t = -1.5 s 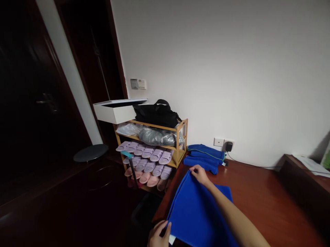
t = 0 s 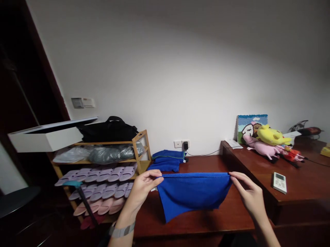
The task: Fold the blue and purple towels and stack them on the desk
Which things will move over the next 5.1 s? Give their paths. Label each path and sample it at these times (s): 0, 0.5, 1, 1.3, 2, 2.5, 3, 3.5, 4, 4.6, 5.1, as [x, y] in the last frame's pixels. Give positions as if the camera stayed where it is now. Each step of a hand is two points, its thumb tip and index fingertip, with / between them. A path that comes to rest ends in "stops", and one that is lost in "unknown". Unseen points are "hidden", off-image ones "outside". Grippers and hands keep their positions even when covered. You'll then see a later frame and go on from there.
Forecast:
blue towel with white tag: [192, 193] [199, 214] [193, 198] [195, 200] [202, 191] [183, 195] stops
left hand: [162, 178]/[159, 176] [167, 180]/[167, 175] [166, 180]/[168, 180] [167, 179]/[169, 177] [174, 182]/[175, 182] [160, 215]/[161, 215] [159, 217]/[161, 217] [157, 219]/[159, 219] [198, 197]/[198, 191] [173, 204]/[170, 194] [172, 206]/[169, 195]
right hand: [232, 179]/[230, 175] [236, 180]/[233, 180] [233, 178]/[232, 174] [236, 178]/[234, 174] [211, 150]/[207, 150] [199, 210]/[199, 202] [205, 214]/[208, 202] [202, 201]/[206, 193] [202, 203]/[206, 194] [203, 204]/[207, 195] [202, 187]/[205, 181]

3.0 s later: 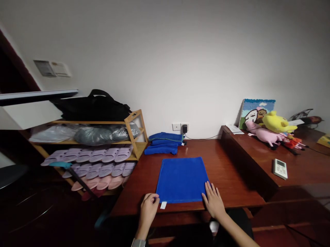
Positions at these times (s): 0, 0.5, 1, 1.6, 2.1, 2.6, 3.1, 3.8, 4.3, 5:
left hand: [157, 197]/[159, 197] [155, 199]/[157, 199] [196, 179]/[196, 173] [171, 185]/[167, 176] [170, 187]/[166, 177] [197, 172]/[197, 165] [170, 169]/[166, 163] [168, 169]/[163, 164] [193, 166]/[191, 160] [170, 164]/[165, 159]
right hand: [202, 194]/[204, 183] [199, 182]/[203, 174] [199, 184]/[203, 176] [200, 185]/[204, 177] [199, 169]/[202, 163] [200, 169]/[202, 163] [199, 170]/[202, 164] [198, 166]/[200, 160] [198, 166]/[200, 160] unknown

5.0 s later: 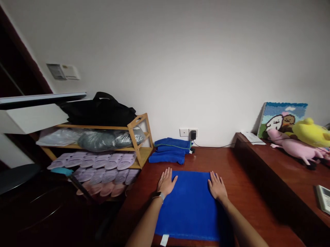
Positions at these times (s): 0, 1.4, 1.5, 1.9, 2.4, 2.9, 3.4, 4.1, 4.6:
left hand: [177, 176]/[171, 169] [181, 178]/[176, 170] [178, 177]/[173, 170] [178, 177]/[171, 169] [208, 187]/[204, 176] [180, 181]/[173, 173] [180, 181]/[173, 173] [182, 179]/[175, 172] [205, 184]/[201, 175]

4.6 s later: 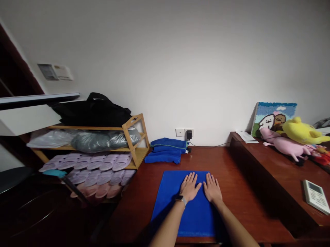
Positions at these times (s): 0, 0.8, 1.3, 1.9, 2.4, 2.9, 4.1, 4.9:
left hand: [200, 183]/[196, 174] [176, 178]/[171, 171] [176, 178]/[171, 170] [204, 181]/[202, 171] [175, 179]/[170, 170] [174, 179]/[168, 171] [205, 181]/[201, 173] [176, 178]/[171, 171]

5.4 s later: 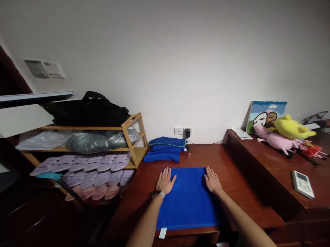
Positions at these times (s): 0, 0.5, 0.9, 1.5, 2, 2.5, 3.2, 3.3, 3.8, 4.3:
left hand: [175, 175]/[170, 168] [176, 173]/[171, 166] [205, 186]/[202, 176] [174, 189]/[167, 180] [174, 189]/[167, 180] [205, 190]/[200, 180] [169, 198]/[162, 187] [169, 198]/[162, 187] [167, 196]/[162, 186] [210, 213]/[207, 196]
right hand: [205, 174]/[207, 168] [205, 181]/[207, 173] [205, 182]/[207, 173] [206, 181]/[208, 173] [206, 195]/[209, 185] [206, 196]/[209, 185] [206, 196]/[209, 185] [207, 198]/[210, 187] [208, 208]/[211, 195] [208, 210]/[210, 196]

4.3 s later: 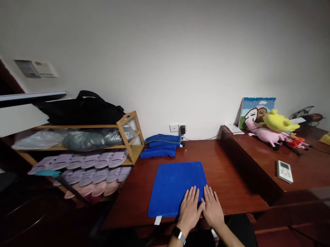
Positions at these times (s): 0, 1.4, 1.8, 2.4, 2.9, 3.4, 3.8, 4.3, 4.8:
left hand: [202, 203]/[200, 188] [157, 187]/[156, 180] stops

